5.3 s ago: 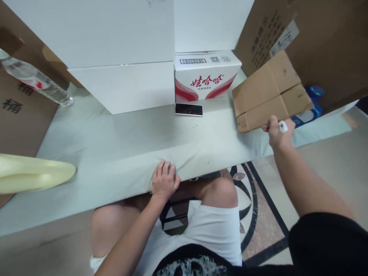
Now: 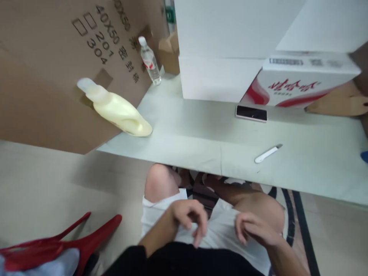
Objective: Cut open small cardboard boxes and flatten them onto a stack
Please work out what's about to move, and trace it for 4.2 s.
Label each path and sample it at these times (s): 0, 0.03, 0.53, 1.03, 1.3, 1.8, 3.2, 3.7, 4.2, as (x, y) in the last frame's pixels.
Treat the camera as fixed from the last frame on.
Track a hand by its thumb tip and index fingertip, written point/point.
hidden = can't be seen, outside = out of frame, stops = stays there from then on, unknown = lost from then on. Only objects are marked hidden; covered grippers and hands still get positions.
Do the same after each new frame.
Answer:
small brown taped cardboard box: (169, 52) (169, 52) (169, 52) (163, 50) (163, 52) (159, 101) (186, 136) (188, 135) (192, 138)
left hand: (191, 226)/(200, 229) (194, 215)/(205, 223) (145, 139)/(153, 143) (147, 142)/(155, 148) (152, 143)/(161, 148) (149, 141)/(149, 142) (175, 129)/(177, 123) (176, 127)/(178, 125) (182, 127)/(182, 123)

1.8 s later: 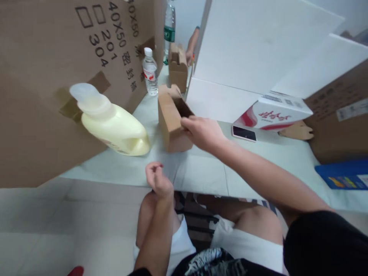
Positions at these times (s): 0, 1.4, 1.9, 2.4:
small brown taped cardboard box: (175, 119) (200, 157) (199, 156) (203, 159)
left hand: (159, 164)/(157, 165) (189, 150)/(190, 143) (188, 147)/(189, 145) (193, 147)/(193, 143)

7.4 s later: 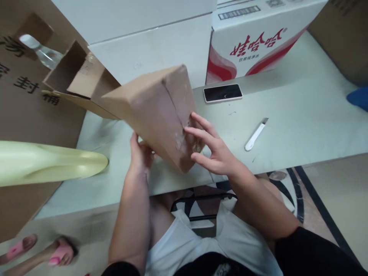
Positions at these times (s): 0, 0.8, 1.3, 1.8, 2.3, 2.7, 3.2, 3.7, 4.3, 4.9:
white utility knife: (256, 135) (256, 135) (249, 127) (286, 99) (251, 163) (244, 163) (240, 166) (250, 167) (262, 150) (224, 131)
small brown taped cardboard box: (161, 115) (185, 129) (187, 128) (188, 128) (185, 129) (184, 130) (185, 129) (184, 130) (185, 129) (168, 109)
left hand: (139, 129)/(164, 141) (180, 147)/(184, 133) (180, 144)/(185, 131) (181, 146)/(185, 131) (180, 147)/(185, 132) (180, 146)/(186, 132) (181, 146)/(186, 133) (181, 147)/(186, 132) (175, 145)/(180, 131) (165, 142)/(153, 120)
right hand: (192, 156)/(183, 129) (211, 131)/(207, 125) (244, 136)/(246, 121) (294, 110)/(280, 98) (213, 149)/(216, 147) (209, 151)/(203, 145) (207, 151)/(202, 149) (213, 153)/(206, 156) (251, 146)/(245, 148) (211, 138)/(209, 119)

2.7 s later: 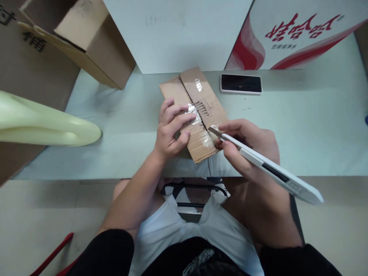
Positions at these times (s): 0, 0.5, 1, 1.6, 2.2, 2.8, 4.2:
white utility knife: (269, 167) (261, 169) (275, 173) (305, 157) (236, 126) (237, 134) (274, 132)
small brown taped cardboard box: (195, 115) (197, 114) (196, 115) (197, 114) (179, 87) (180, 93) (196, 108)
left hand: (188, 133)/(195, 118) (189, 133)/(196, 119) (189, 134)/(196, 118) (182, 130)/(189, 116) (169, 124)/(159, 97) (199, 135)/(186, 108) (162, 117)/(159, 102)
right hand: (221, 145)/(216, 137) (219, 144)/(213, 141) (225, 148)/(217, 149) (281, 148)/(274, 150) (218, 131)/(219, 110) (213, 139)/(208, 116) (242, 135)/(229, 134)

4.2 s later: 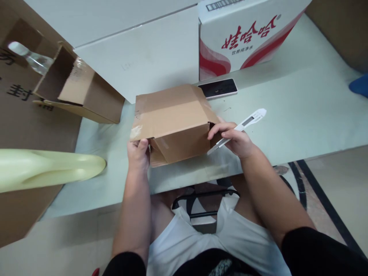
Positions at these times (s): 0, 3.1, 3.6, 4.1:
white utility knife: (239, 130) (247, 129) (242, 127) (240, 122)
small brown taped cardboard box: (174, 124) (175, 147) (155, 133) (160, 129)
right hand: (220, 137)/(209, 139) (237, 116)/(215, 119) (237, 113)/(216, 123) (221, 117)/(208, 123)

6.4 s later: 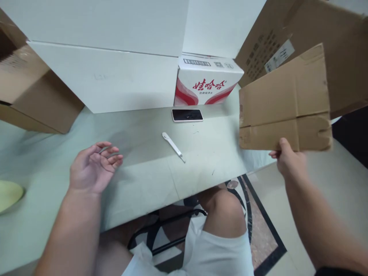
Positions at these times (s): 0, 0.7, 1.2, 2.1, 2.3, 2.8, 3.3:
small brown taped cardboard box: (286, 103) (238, 87) stops
small brown cardboard box with tabbed flaps: (35, 90) (35, 90) (45, 82) (140, 176) (137, 171) (142, 157) (141, 150)
left hand: (99, 147)/(107, 146) (66, 151)/(77, 150) (12, 158)/(38, 161) (92, 149)/(84, 145) (81, 144)/(60, 135) (80, 155)/(57, 154) (100, 152)/(60, 136)
right hand: (278, 138)/(279, 145) (186, 129)/(183, 126) outside (169, 233)/(167, 236) (183, 209)/(172, 213) (179, 176)/(176, 177) (182, 167)/(182, 144)

